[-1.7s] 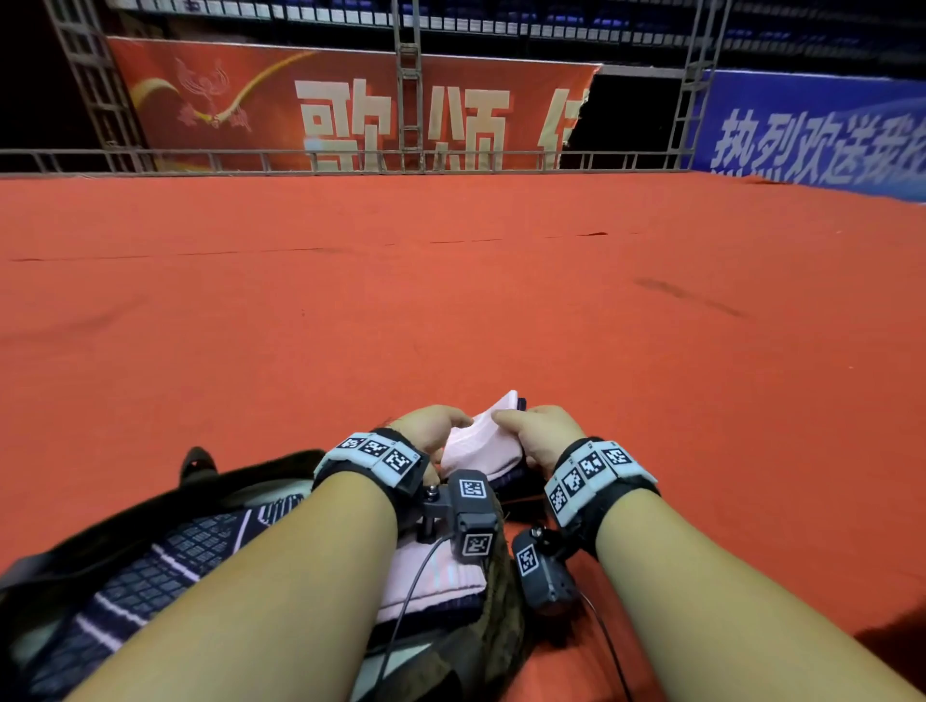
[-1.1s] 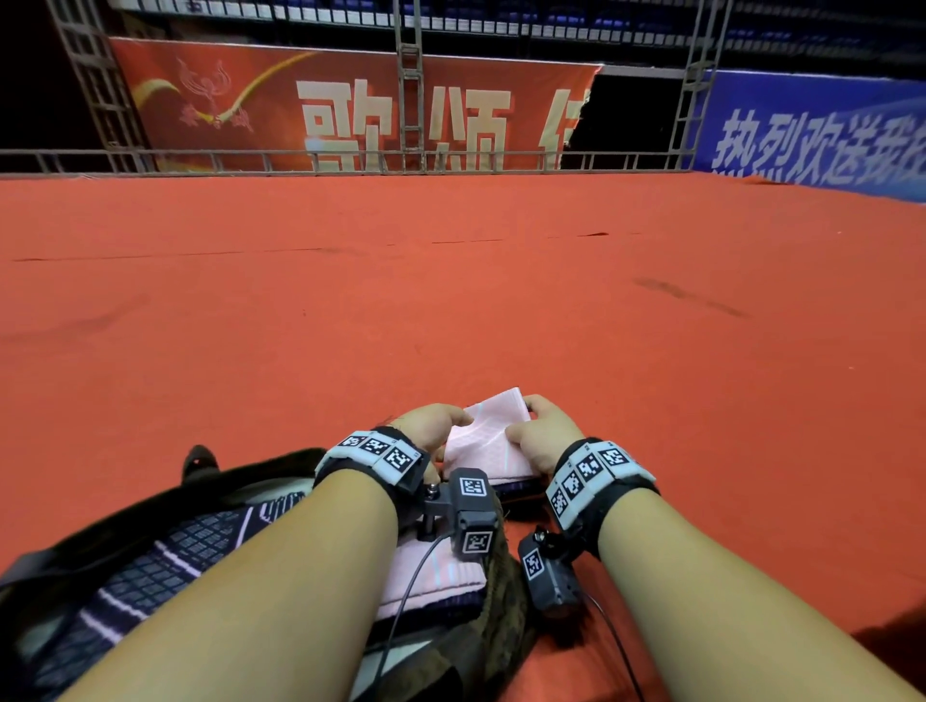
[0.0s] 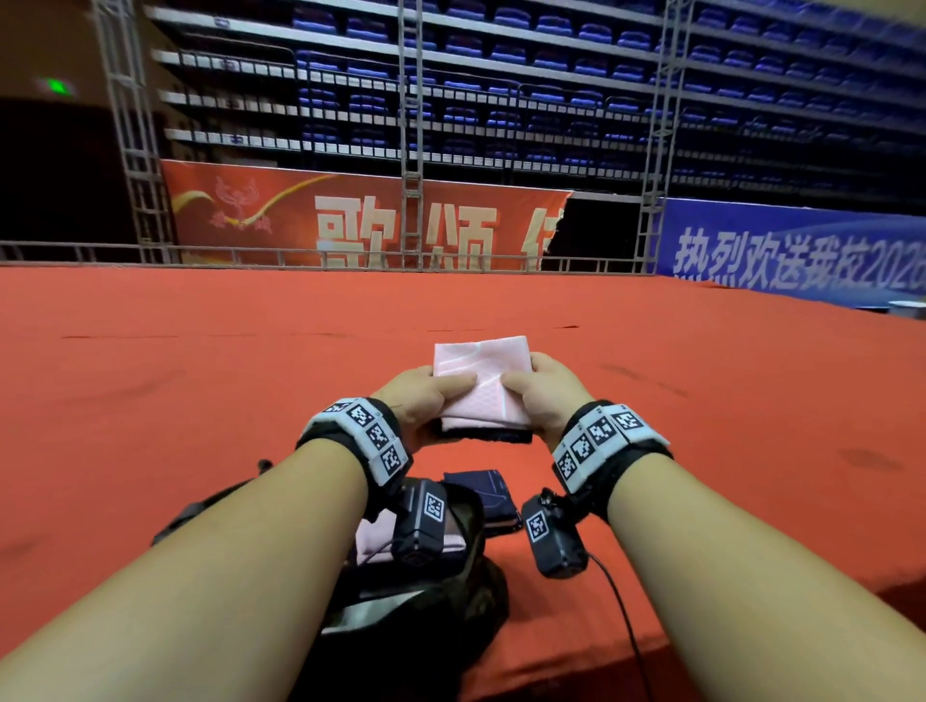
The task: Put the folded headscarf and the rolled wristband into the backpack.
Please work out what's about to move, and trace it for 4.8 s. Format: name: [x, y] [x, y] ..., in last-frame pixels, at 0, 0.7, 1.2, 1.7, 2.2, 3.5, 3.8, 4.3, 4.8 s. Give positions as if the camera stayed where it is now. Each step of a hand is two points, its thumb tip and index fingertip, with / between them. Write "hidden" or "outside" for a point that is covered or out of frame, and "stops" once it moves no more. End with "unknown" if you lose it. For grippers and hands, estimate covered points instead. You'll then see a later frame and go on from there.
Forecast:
folded pink cloth with black underlayer: [483, 386] [432, 403] [391, 495] [366, 511] [371, 529] [423, 525] stops
olive leopard-print bag: [369, 593] [369, 593] [369, 593] [353, 601] [343, 584] [370, 585] stops
left hand: [473, 380]/[476, 380] [427, 399]/[417, 401] [325, 505]/[343, 496] [318, 483]/[321, 475] [310, 470]/[318, 414] [384, 457]/[370, 436] [495, 391]/[472, 409] [483, 435]/[466, 462] [475, 456]/[461, 477]
right hand: [505, 381]/[497, 371] [453, 391]/[452, 379] [408, 480]/[405, 470] [392, 499]/[373, 494] [381, 538]/[363, 516] [420, 467]/[410, 467] [510, 409]/[512, 437] [512, 449]/[512, 484] [493, 467]/[489, 487]

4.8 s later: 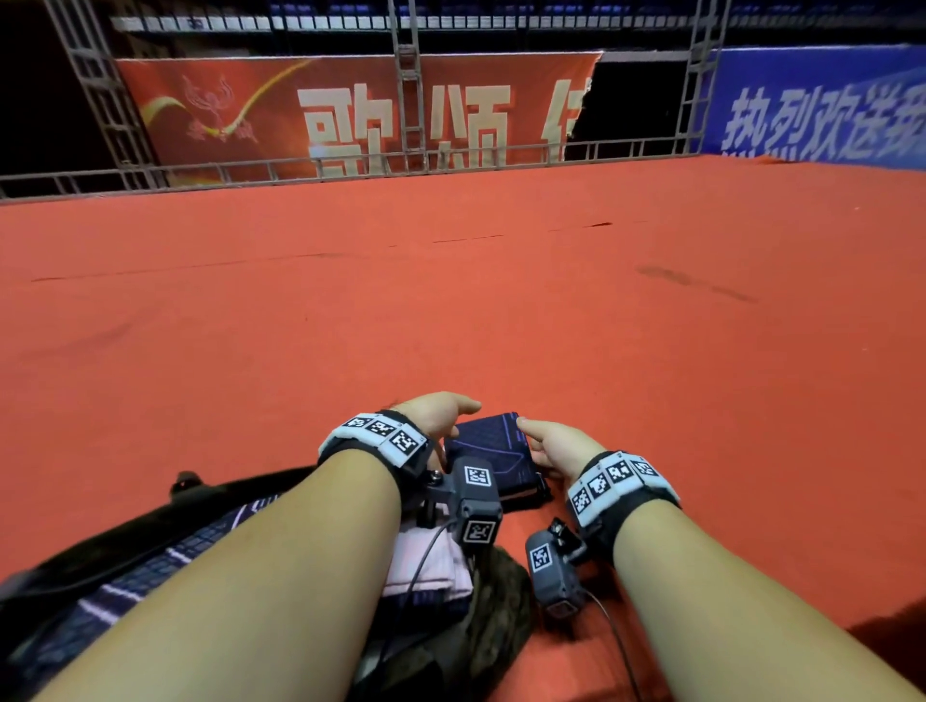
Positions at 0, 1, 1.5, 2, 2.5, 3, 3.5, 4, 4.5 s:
folded navy cloth with purple lines: [492, 453] [531, 347] [190, 397] [174, 510] [157, 541] [179, 540] [175, 534] [341, 473] [349, 516]
folded pink patterned cloth: hidden [521, 416] [203, 491] [179, 595] [154, 610] [162, 614] [149, 611] [183, 556] [253, 549]
left hand: [485, 411]/[468, 436] [479, 298]/[460, 348] [106, 381]/[127, 414] [85, 492]/[80, 526] [56, 526]/[82, 551] [78, 565]/[98, 529] [113, 552]/[102, 529] [162, 499]/[187, 462] [283, 553]/[286, 476]
right hand: [510, 422]/[505, 443] [547, 323]/[552, 319] [235, 366]/[247, 360] [217, 478]/[256, 457] [216, 497]/[245, 485] [233, 500]/[215, 483] [235, 459]/[230, 454] [382, 422]/[376, 435] [370, 492]/[420, 459]

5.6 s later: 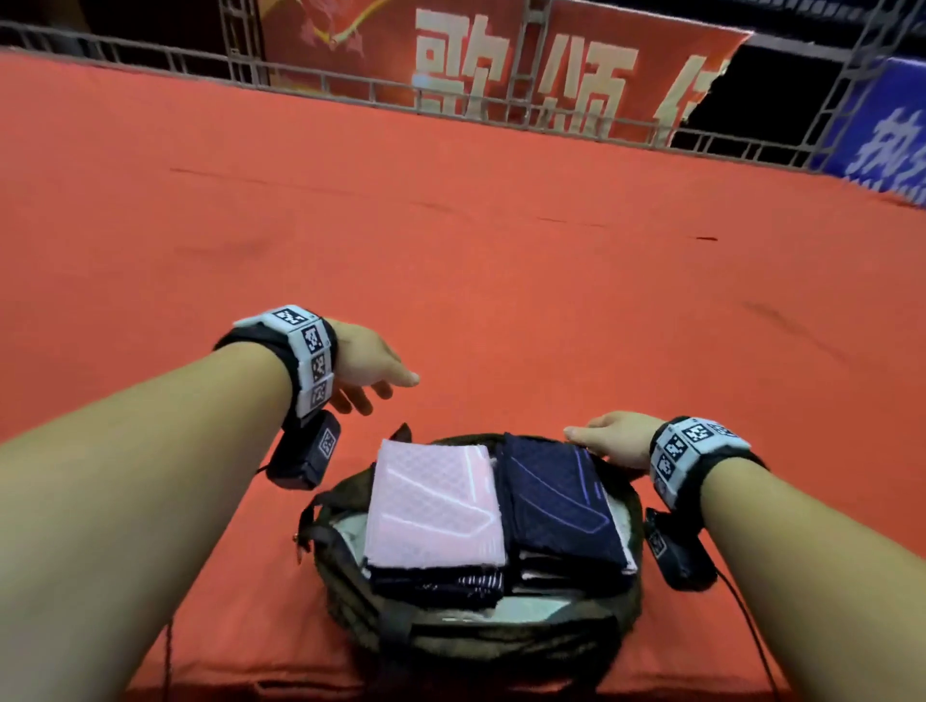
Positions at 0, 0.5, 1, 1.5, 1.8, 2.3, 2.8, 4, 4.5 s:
folded pink patterned cloth: [434, 504] [434, 504] [434, 504] [434, 504] [434, 504] [434, 504] [434, 504] [417, 427] [434, 441]
olive leopard-print bag: [475, 564] [475, 564] [479, 571] [484, 564] [477, 576] [499, 547] [496, 429] [462, 461] [458, 472]
left hand: [419, 378]/[405, 380] [385, 460]/[376, 469] [358, 491]/[351, 486] [349, 504]/[332, 513] [329, 577]/[321, 594] [320, 452]/[310, 467] [325, 328]/[314, 324] [315, 365]/[325, 384] [334, 410]/[334, 410]
right hand: [561, 427]/[582, 456] [618, 490]/[626, 510] [645, 482]/[638, 494] [628, 480]/[627, 473] [635, 542]/[651, 550] [705, 462]/[695, 482] [709, 326]/[693, 349] [439, 470]/[404, 447] [483, 398]/[451, 396]

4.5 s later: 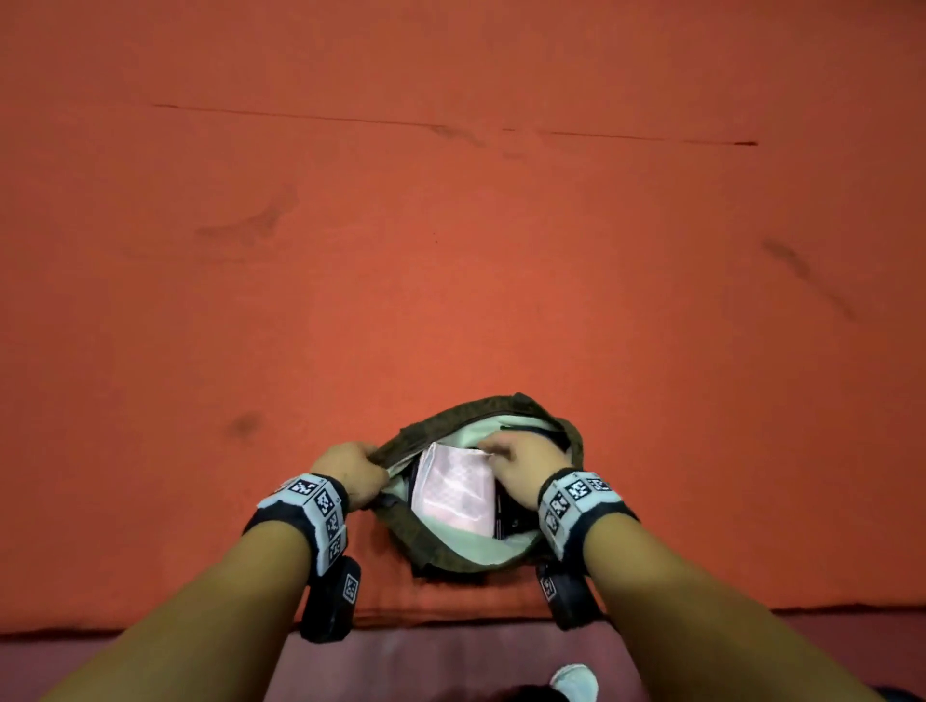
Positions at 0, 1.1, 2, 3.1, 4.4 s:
olive leopard-print bag: [477, 488] [486, 485] [481, 526] [502, 539] [481, 515]
left hand: [385, 475]/[385, 475] [421, 434]/[435, 414] [465, 378]/[466, 335] [523, 349]/[532, 273] [361, 296]/[390, 363]
right hand: [495, 458]/[470, 453] [569, 506]/[571, 517] [598, 424]/[564, 407] [559, 338]/[546, 336] [593, 348]/[583, 366]

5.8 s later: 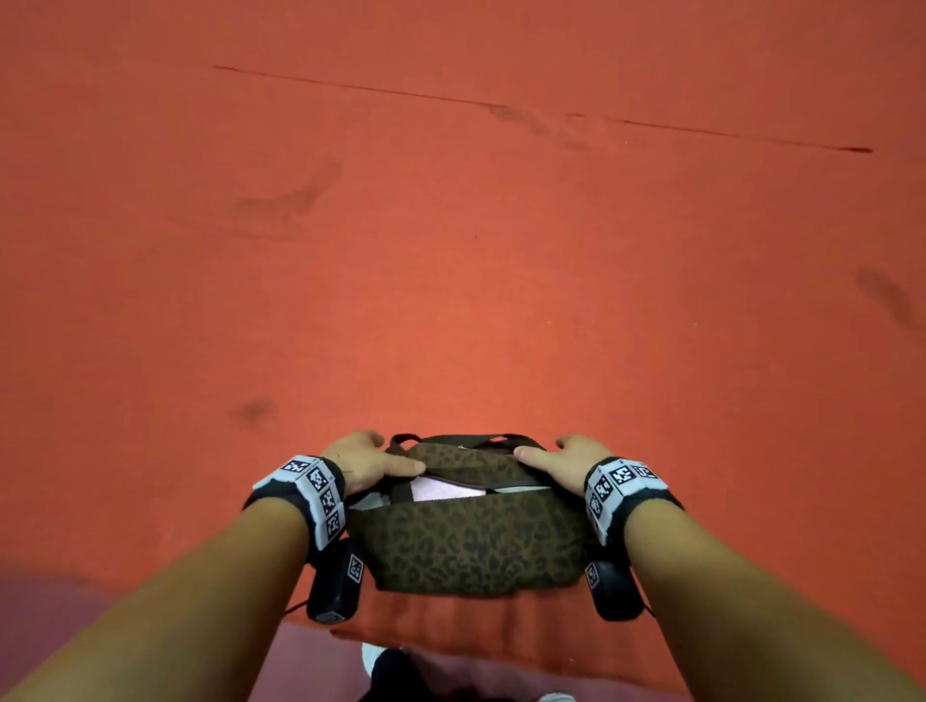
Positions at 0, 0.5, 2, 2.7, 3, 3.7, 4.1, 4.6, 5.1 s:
olive leopard-print bag: [466, 521] [478, 511] [507, 537] [546, 508] [641, 476] [858, 558] [908, 638] outside outside
left hand: [431, 467]/[391, 452] [428, 447]/[425, 432] [424, 421]/[433, 421] [465, 361]/[476, 367] [564, 317]/[580, 320] [812, 385]/[817, 393] [904, 454]/[905, 465] outside outside
right hand: [513, 447]/[554, 459] [525, 460]/[522, 460] [586, 444]/[575, 447] [662, 397]/[645, 414] [783, 381]/[763, 396] outside outside outside outside

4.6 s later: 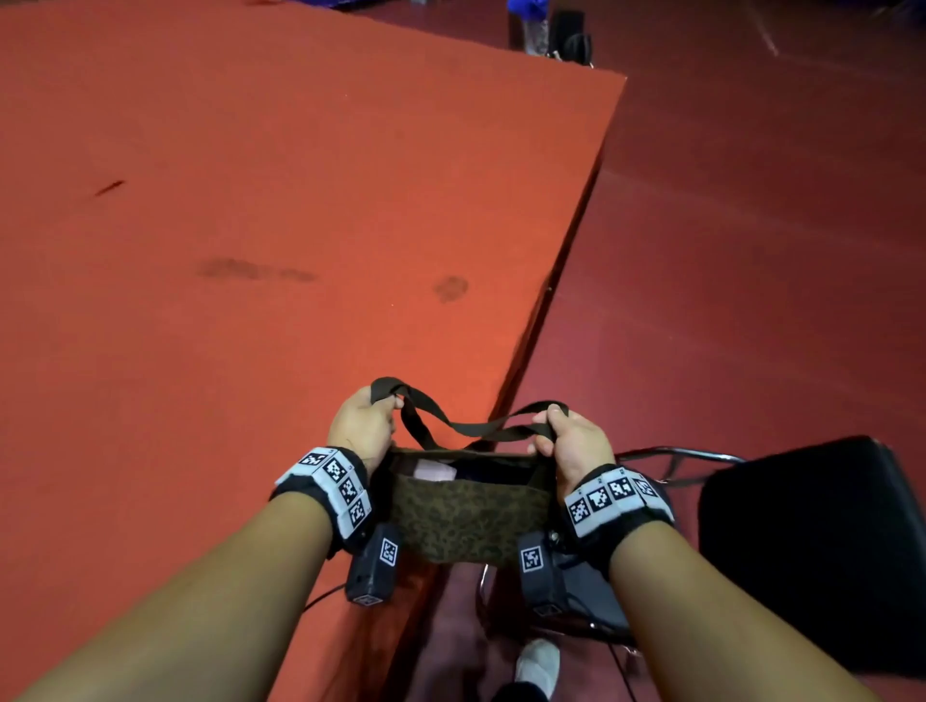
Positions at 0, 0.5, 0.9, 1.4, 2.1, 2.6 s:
olive leopard-print bag: [470, 507] [616, 465] [681, 470] [703, 508] [738, 543] [743, 542]
left hand: [389, 403]/[400, 405] [556, 381]/[567, 386] [627, 396]/[637, 403] [676, 435]/[687, 440] [751, 461]/[759, 470] [744, 470]/[747, 460]
right hand: [553, 412]/[537, 423] [693, 421]/[678, 425] [749, 465]/[738, 460] [743, 530]/[734, 529] [762, 570]/[750, 564] [790, 575]/[782, 576]

